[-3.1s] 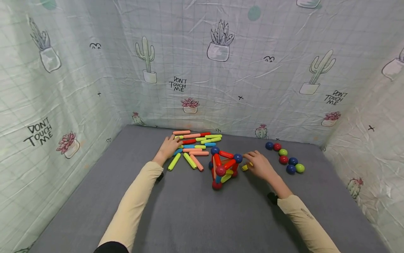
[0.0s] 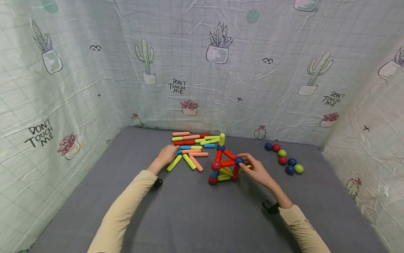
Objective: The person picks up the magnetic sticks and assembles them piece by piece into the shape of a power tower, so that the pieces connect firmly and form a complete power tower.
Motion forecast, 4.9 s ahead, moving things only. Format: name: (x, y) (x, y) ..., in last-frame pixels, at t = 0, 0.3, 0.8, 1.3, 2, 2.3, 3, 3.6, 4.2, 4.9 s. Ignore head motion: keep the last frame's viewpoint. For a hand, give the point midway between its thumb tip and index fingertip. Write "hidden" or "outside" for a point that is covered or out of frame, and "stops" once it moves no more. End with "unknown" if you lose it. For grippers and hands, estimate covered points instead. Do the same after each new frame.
short blue magnetic stick: (179, 152) (190, 153) (216, 156) stops
short blue magnetic stick: (185, 148) (185, 148) (185, 148) (185, 148) hidden hidden (186, 141) (225, 142) (239, 152) (239, 153)
left hand: (181, 150) (186, 145) (216, 156) (208, 151) (190, 148) (191, 149) (186, 140) (224, 140) (239, 154) (220, 145)

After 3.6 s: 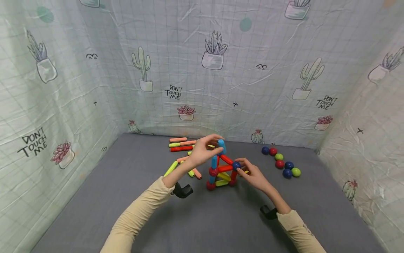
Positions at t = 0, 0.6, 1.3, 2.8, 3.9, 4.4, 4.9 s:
short blue magnetic stick: (222, 146) (236, 157) stops
red magnetic ball: (280, 164) (280, 164) (280, 164) (227, 148) (216, 153) stops
dark blue magnetic ball: (265, 150) (265, 150) (265, 150) (265, 150) (264, 150) (264, 152) (251, 144)
left hand: (221, 145) (237, 158) (218, 150) (215, 162) (215, 165) stops
right hand: (235, 166) (235, 165) (237, 167) (226, 148) (263, 149) (264, 152) (250, 144)

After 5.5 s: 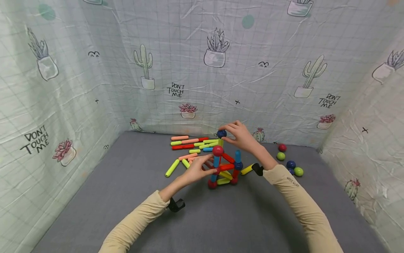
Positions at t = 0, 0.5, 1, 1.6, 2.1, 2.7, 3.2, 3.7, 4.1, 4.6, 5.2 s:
lime green magnetic ball: (281, 156) hidden hidden (245, 139) (241, 146) stops
long lime magnetic stick: (172, 167) (172, 167) (172, 167) (172, 167) (172, 167) (174, 165) (174, 164) (194, 161) (233, 155) stops
left hand: (216, 163) (217, 163) (217, 164) (217, 164) (216, 164) (175, 166) (172, 163) (179, 148) (222, 152) (232, 159) (227, 148)
right hand: (220, 135) (256, 137) (276, 156) (243, 140) (238, 147) (237, 159) (238, 161) stops

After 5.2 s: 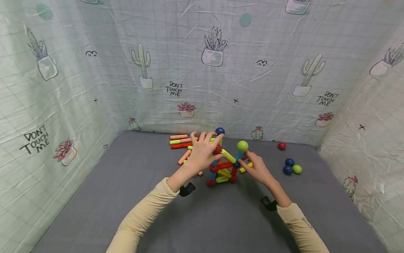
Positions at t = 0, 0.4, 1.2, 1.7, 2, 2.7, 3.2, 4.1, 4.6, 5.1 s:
long lime magnetic stick: (228, 156) (219, 141) stops
long yellow magnetic stick: (246, 167) (246, 167) (246, 167) (246, 167) (247, 167) (246, 160) (230, 154) (224, 150) stops
left hand: (225, 147) (219, 152) (210, 151) (206, 143) (208, 139) (216, 149) (217, 150) (212, 161) (212, 165) (211, 155)
right hand: (238, 160) (237, 162) (230, 171) (226, 176) (245, 169) (244, 163) (228, 156) (242, 155) (236, 159) (237, 165)

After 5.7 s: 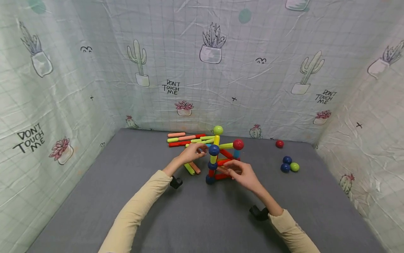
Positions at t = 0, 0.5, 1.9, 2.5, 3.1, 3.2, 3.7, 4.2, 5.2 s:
long salmon magnetic stick: (194, 167) (194, 169) (231, 156) (229, 156) stops
left hand: (206, 153) (196, 170) (231, 161) (229, 155) (214, 158) (212, 165) (199, 157) (191, 147) (193, 144)
right hand: (225, 168) (236, 156) (236, 153) (237, 154) (236, 159) (236, 159) (237, 162) (243, 148) (242, 149)

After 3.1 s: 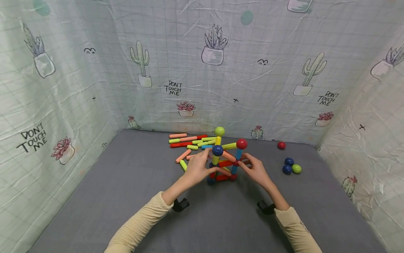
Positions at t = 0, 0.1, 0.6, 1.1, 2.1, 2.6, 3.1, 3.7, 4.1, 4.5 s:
short lime magnetic stick: (193, 147) (193, 147) (193, 147) (194, 147) (195, 144) (211, 130) (228, 145) (230, 148) (227, 144) (227, 144)
left hand: (216, 159) (213, 166) (201, 158) (192, 148) (194, 145) (212, 133) (230, 146) (233, 149) (212, 149) (211, 161)
right hand: (237, 160) (238, 160) (238, 163) (245, 149) (244, 150) (244, 150) (243, 150) (245, 150) (241, 158) (239, 164)

